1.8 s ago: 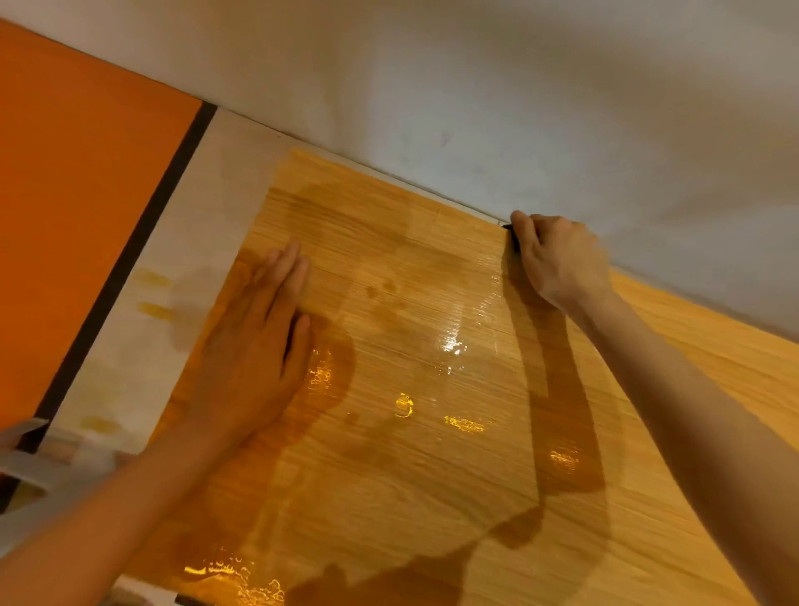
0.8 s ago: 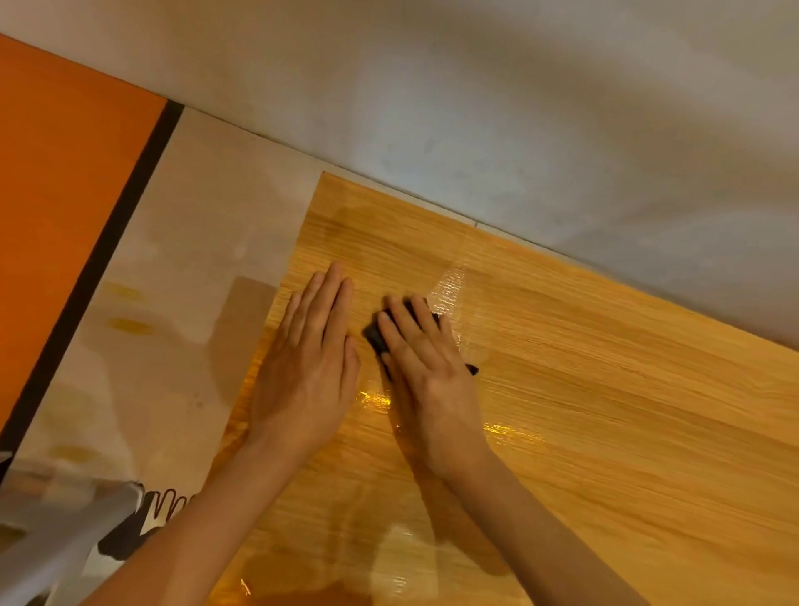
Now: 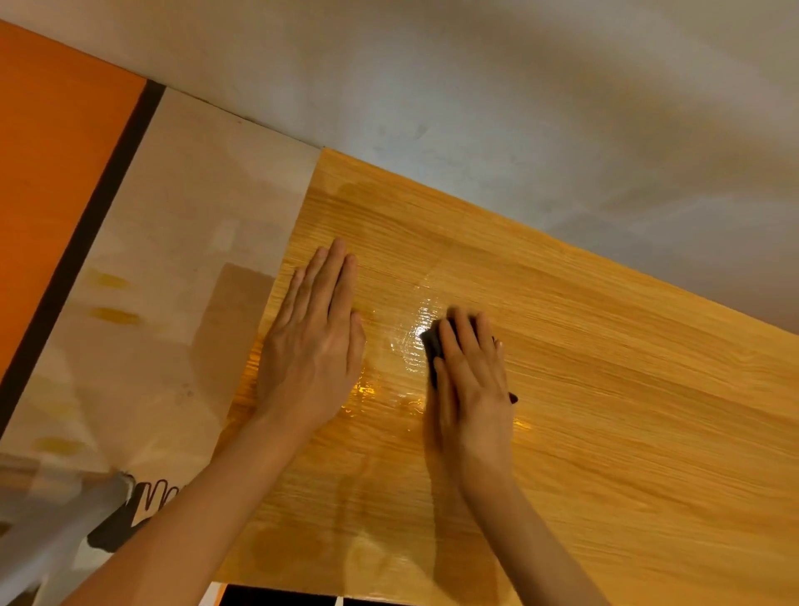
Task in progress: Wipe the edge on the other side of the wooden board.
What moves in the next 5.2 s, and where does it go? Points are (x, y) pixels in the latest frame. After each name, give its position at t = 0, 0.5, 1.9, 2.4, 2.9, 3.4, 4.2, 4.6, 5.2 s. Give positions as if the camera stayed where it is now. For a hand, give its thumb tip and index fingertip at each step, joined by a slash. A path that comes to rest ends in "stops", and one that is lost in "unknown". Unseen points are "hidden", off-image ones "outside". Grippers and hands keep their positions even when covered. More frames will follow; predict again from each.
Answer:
small folded black cloth: (454, 352) (443, 301) (363, 169) (316, 172) (309, 177) (317, 197) (373, 211) (383, 249) (402, 356)
left hand: (353, 307)/(342, 254) (350, 307)/(342, 255) (324, 362)/(296, 311) (324, 361)/(298, 308) (314, 391)/(286, 339) (292, 441)/(256, 390) stops
right hand: (441, 357)/(443, 315) (440, 314)/(435, 275) (361, 166)/(346, 144) (310, 168)/(289, 158) (308, 165)/(291, 159) (315, 198)/(299, 161) (369, 209)/(361, 177) (383, 255)/(372, 227) (401, 365)/(392, 325)

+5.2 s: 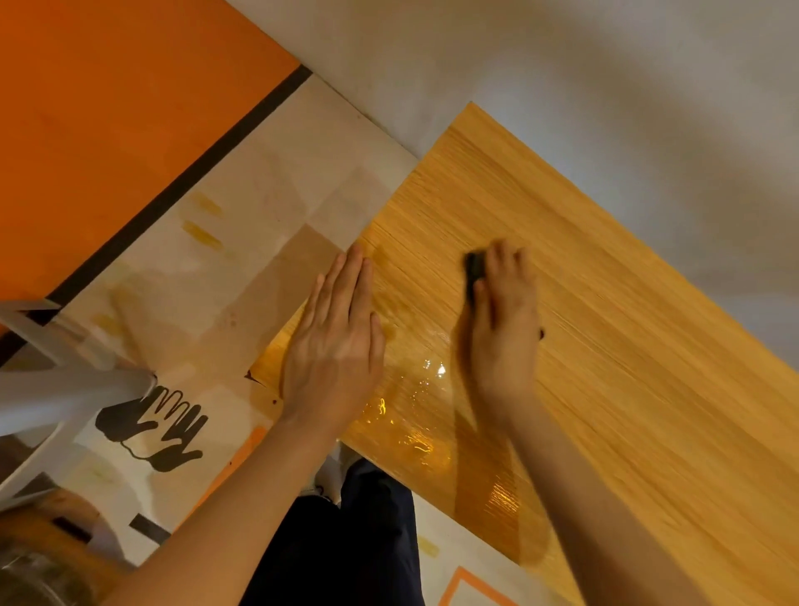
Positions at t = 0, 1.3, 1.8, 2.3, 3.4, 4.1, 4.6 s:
small folded black cloth: (487, 279) (453, 324) (422, 355) (381, 330) (378, 248) (285, 328) (260, 369)
left hand: (371, 311)/(359, 260) (333, 381)/(297, 334) (328, 383)/(291, 335) (328, 382)/(292, 333) (327, 388)/(280, 339) (306, 405)/(244, 378) (303, 407)/(245, 377)
right hand: (485, 284)/(486, 250) (454, 339)/(432, 311) (422, 374)/(395, 345) (385, 346)/(355, 319) (384, 259)/(353, 235) (253, 311)/(276, 318) (239, 358)/(249, 359)

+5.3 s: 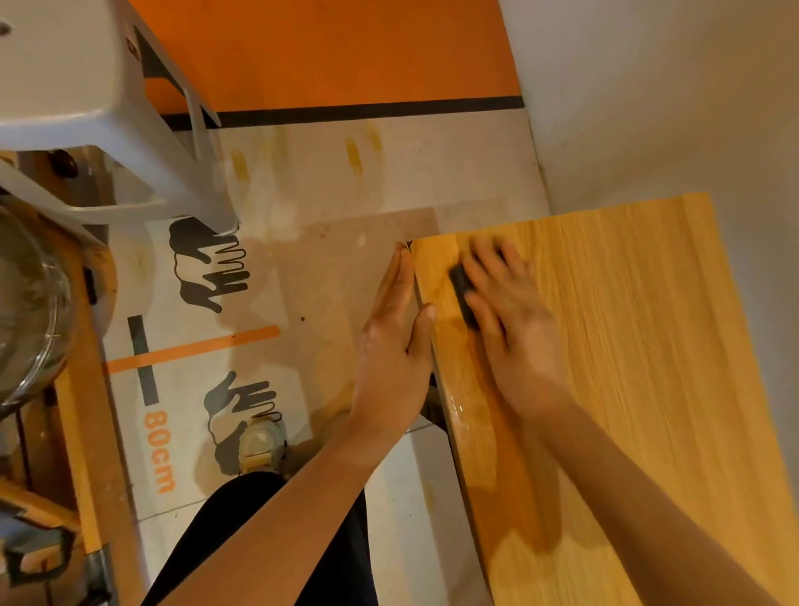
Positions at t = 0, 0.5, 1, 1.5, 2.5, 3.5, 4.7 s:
small folded black cloth: (477, 292) (445, 252) (425, 285) (446, 334) (490, 399) (585, 590) (550, 520)
left hand: (431, 302)/(403, 244) (401, 300)/(402, 250) (373, 260)/(393, 231) (388, 259)/(408, 233) (425, 332)/(426, 275) (484, 431)/(504, 363) (524, 498)/(560, 451)
right hand: (472, 295)/(467, 255) (437, 258)/(439, 219) (417, 297)/(434, 252) (434, 356)/(443, 302) (490, 405)/(505, 358) (574, 580)/(597, 546) (572, 594)/(582, 566)

